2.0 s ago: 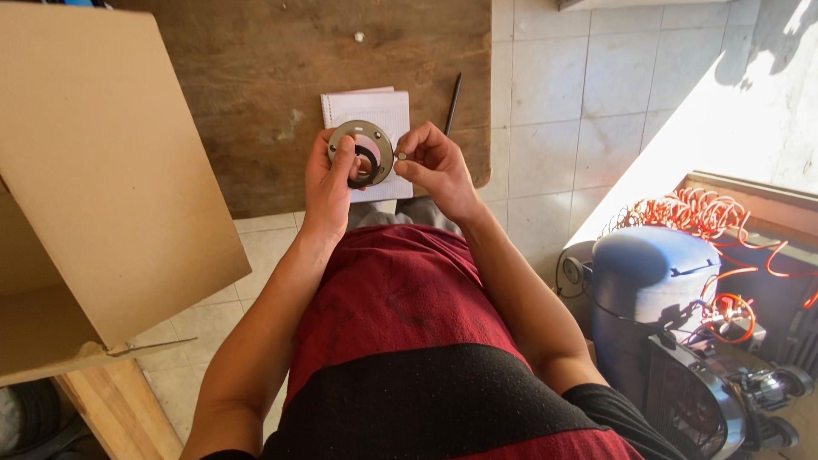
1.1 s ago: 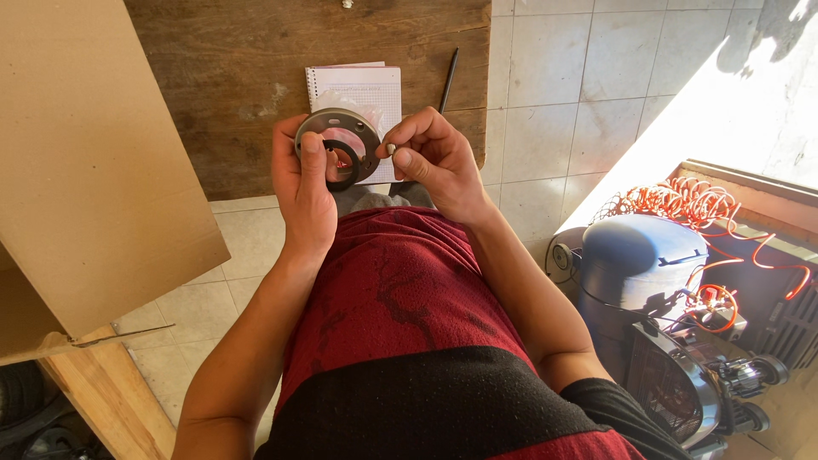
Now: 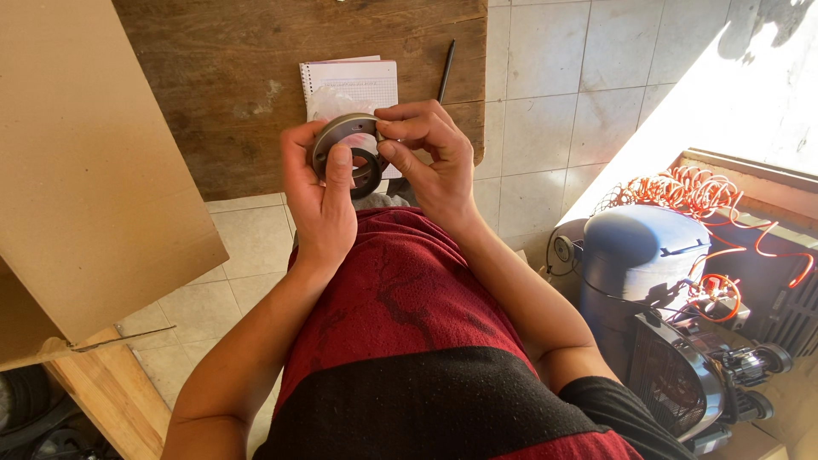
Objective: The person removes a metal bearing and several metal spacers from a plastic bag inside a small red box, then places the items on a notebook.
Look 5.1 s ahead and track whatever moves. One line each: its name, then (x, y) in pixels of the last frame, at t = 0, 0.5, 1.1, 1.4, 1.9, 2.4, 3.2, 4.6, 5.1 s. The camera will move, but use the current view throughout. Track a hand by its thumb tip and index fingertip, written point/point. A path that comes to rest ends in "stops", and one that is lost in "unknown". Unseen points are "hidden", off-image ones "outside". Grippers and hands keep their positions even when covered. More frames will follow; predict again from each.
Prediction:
metal bearing ring with holes: (348, 148) (351, 150) (361, 163) (358, 165) (347, 182) (351, 181) (334, 163) (349, 138) (355, 141)
black rubber seal ring: (357, 174) (357, 174) (361, 175) (355, 176) hidden hidden hidden (344, 149) (344, 149)
small metal cylindrical spacer: (387, 138) (383, 133) (390, 137) (384, 135) (369, 157) (383, 153) hidden hidden hidden
left hand: (345, 143)/(338, 128) (345, 144)/(335, 129) (344, 144)/(353, 134) (342, 143)/(351, 135) (360, 153)/(377, 169) (356, 171)/(379, 178) (333, 137)/(358, 152) (315, 116)/(333, 120) (319, 114)/(341, 128)
right hand: (377, 144)/(379, 127) (379, 140)/(386, 130) (400, 142)/(402, 131) (392, 141)/(395, 127) (359, 172)/(374, 150) (372, 165)/(395, 144) (416, 130)/(407, 138) (357, 181)/(359, 160) (363, 196)/(366, 162)

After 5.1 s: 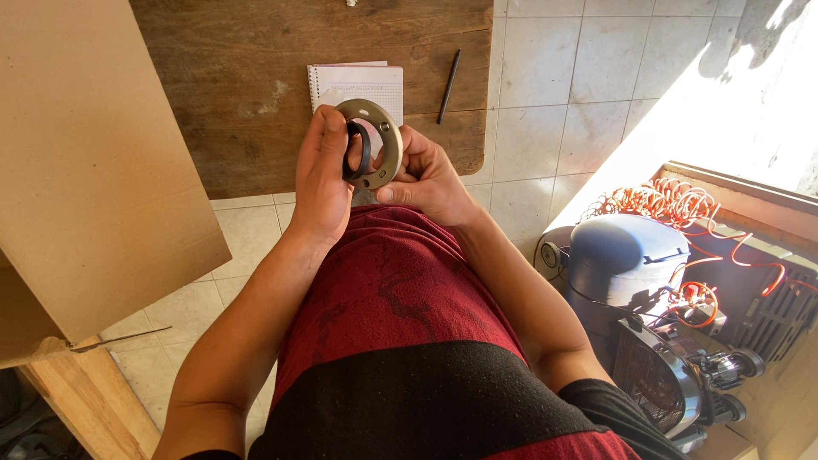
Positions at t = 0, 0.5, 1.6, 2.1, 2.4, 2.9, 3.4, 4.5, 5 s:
metal bearing ring with holes: (367, 143) (377, 156) (361, 162) (381, 150) (382, 147) (396, 166) (391, 151) (366, 155) (368, 167)
black rubber seal ring: (357, 151) (368, 160) (341, 166) (377, 162) (383, 184) (393, 227) (375, 203) hidden (342, 214)
left hand: (333, 116)/(353, 130) (349, 120)/(366, 137) (346, 116)/(394, 136) (361, 121)/(371, 129) (363, 145)/(363, 126) (388, 196)/(380, 140) (377, 184)/(380, 123) (328, 194)/(411, 113) (315, 185)/(424, 133)
right hand: (372, 198)/(376, 165) (371, 206)/(374, 167) (368, 208)/(366, 191) (403, 190)/(386, 179) (411, 187)/(395, 167) (408, 182)/(393, 164) (414, 201)/(407, 169) (357, 208)/(368, 183) (354, 210)/(359, 196)

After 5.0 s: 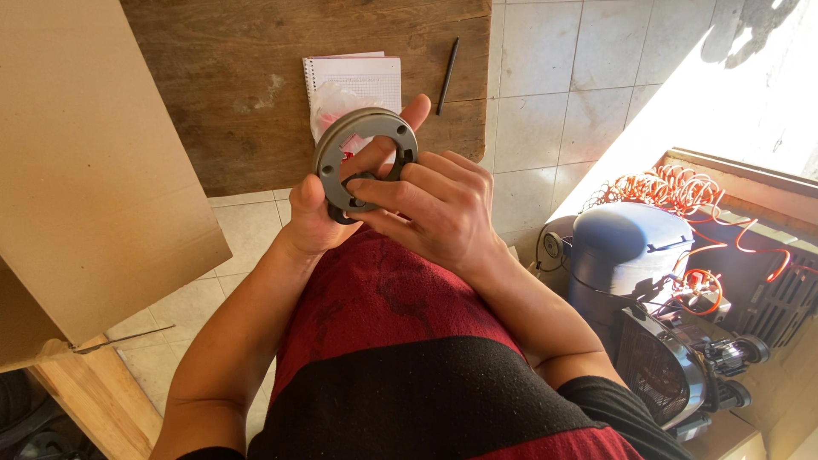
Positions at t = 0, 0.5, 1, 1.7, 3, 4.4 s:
metal bearing ring with holes: (367, 160) (377, 141) (382, 129) (392, 137) (394, 153) (400, 154)
black rubber seal ring: (341, 208) (341, 198) (343, 192) hidden hidden (345, 204)
left hand: (313, 179)/(423, 123) (322, 152)/(387, 125) (338, 149)/(388, 117) (355, 161)/(392, 129) (358, 187)/(391, 170) (380, 187)/(406, 169)
right hand: (354, 204)/(358, 189) (371, 187)/(367, 168) (382, 178)/(378, 157) (384, 180)/(395, 159) (400, 206)/(398, 188) (403, 189)/(414, 177)

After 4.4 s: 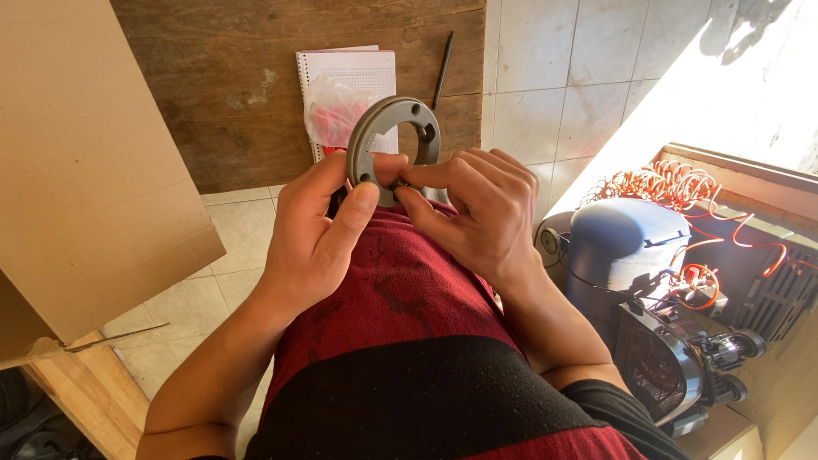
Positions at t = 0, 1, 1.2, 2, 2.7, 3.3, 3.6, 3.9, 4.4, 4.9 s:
metal bearing ring with holes: (394, 151) (398, 155) (394, 154) (401, 154) (400, 157) (408, 150) (412, 157) (404, 174) (398, 178) (412, 151)
black rubber seal ring: (337, 202) hidden hidden (354, 235) (351, 237) (356, 232) (364, 242) (360, 222) (350, 211) (339, 200)
small metal cylindrical spacer: hidden hidden hidden hidden hidden (506, 159) (491, 155) (501, 150) (484, 159) (501, 126)
left hand: (372, 184)/(400, 166) (370, 181)/(401, 155) (361, 175)/(395, 155) (367, 172)/(403, 152) (370, 176)/(403, 154) (364, 169)/(400, 166) (373, 185)/(403, 173) (414, 229)/(409, 209) (412, 227)/(400, 214) (409, 207)/(359, 135)
right hand: (396, 187)/(407, 174) (396, 193)/(399, 187) (384, 203)/(393, 178) (394, 196)/(400, 179) (392, 191)/(399, 175) (522, 160)/(494, 158) (517, 156)/(477, 151) (530, 140)/(489, 147) (514, 149)/(479, 156) (529, 118)/(490, 127)

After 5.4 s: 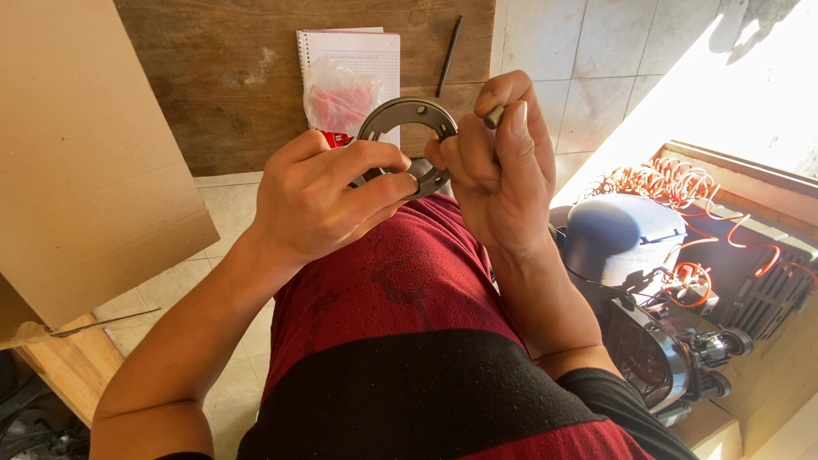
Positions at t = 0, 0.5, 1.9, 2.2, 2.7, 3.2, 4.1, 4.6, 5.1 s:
metal bearing ring with holes: (408, 148) (409, 152) (412, 143) (410, 156) (408, 161) (423, 161) (356, 128) (359, 128) (393, 131)
black rubber seal ring: hidden hidden hidden hidden hidden (328, 202) (319, 189) (325, 178) hidden
small metal cylindrical spacer: (493, 116) (507, 126) (526, 95) (515, 99) (508, 104) (549, 105) (454, 91) hidden hidden
left hand: (410, 169)/(408, 177) (394, 155)/(398, 188) (425, 189)/(406, 180) (398, 158)/(395, 190) (383, 156)/(395, 199) (395, 199)/(390, 192) (336, 127)/(356, 124) (348, 126)/(364, 117) (335, 143)/(343, 125)
right hand: (522, 109)/(483, 119) (532, 114)/(494, 125) (545, 89)/(512, 89) (533, 91)/(499, 98) (524, 95)/(493, 101) (559, 91)/(532, 106) (452, 73)/(444, 91) (388, 124)/(385, 139) (414, 129)/(406, 147)

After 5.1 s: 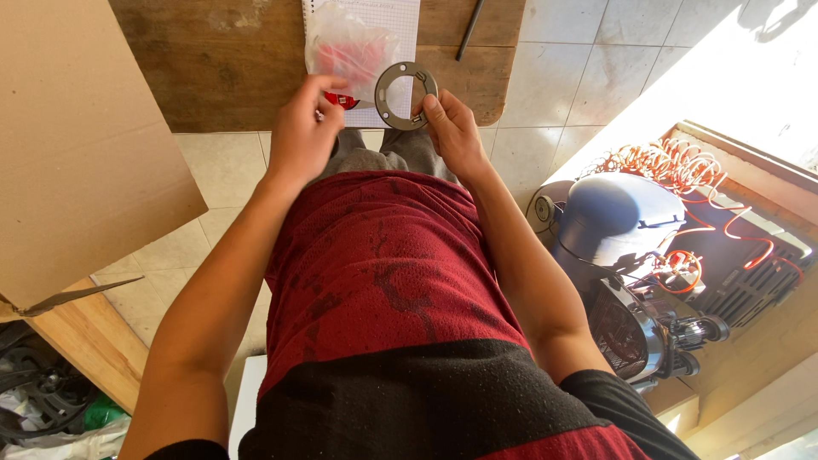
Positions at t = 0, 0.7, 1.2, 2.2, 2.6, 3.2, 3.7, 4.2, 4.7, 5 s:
metal bearing ring with holes: (406, 96) (390, 86) (379, 83) stops
clear plastic bag: (350, 51) (326, 40) (313, 3) stops
small red box: (345, 75) (312, 39) (315, 15) stops
left hand: (340, 105)/(349, 84) (336, 74)/(326, 29) (368, 115)/(369, 102) (365, 95)/(380, 106) (367, 105)/(380, 102) (376, 116)/(372, 104) (375, 116)/(373, 109) (374, 115)/(375, 109) (370, 110)/(366, 94) (337, 75)/(343, 73)
right hand: (430, 96)/(418, 115) (404, 99)/(393, 107) (385, 105)/(406, 123) (394, 101)/(407, 117) (396, 108)/(409, 109) (395, 110)/(407, 107) (418, 110)/(417, 95) (433, 87)/(410, 83) (417, 96)/(411, 88) (434, 70)/(392, 80)

